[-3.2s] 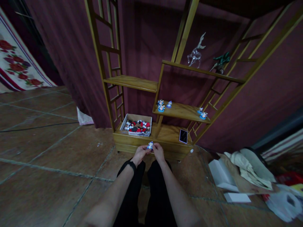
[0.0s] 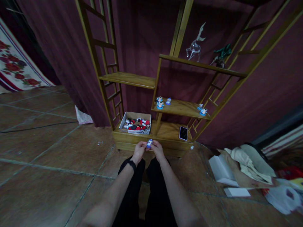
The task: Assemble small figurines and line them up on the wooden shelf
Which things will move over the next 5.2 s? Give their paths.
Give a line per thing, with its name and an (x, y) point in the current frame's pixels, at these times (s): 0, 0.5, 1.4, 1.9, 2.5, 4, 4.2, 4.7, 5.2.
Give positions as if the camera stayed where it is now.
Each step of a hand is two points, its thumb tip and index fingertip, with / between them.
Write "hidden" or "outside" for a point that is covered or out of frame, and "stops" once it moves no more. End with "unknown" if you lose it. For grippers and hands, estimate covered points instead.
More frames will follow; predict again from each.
left hand: (148, 144)/(147, 144) (152, 148)/(150, 143) (151, 147)/(151, 144) (150, 146)/(150, 144) (149, 145)/(149, 144) (151, 150)/(149, 142) (151, 151)/(150, 143) (152, 147)/(151, 144) (150, 147)/(149, 143)

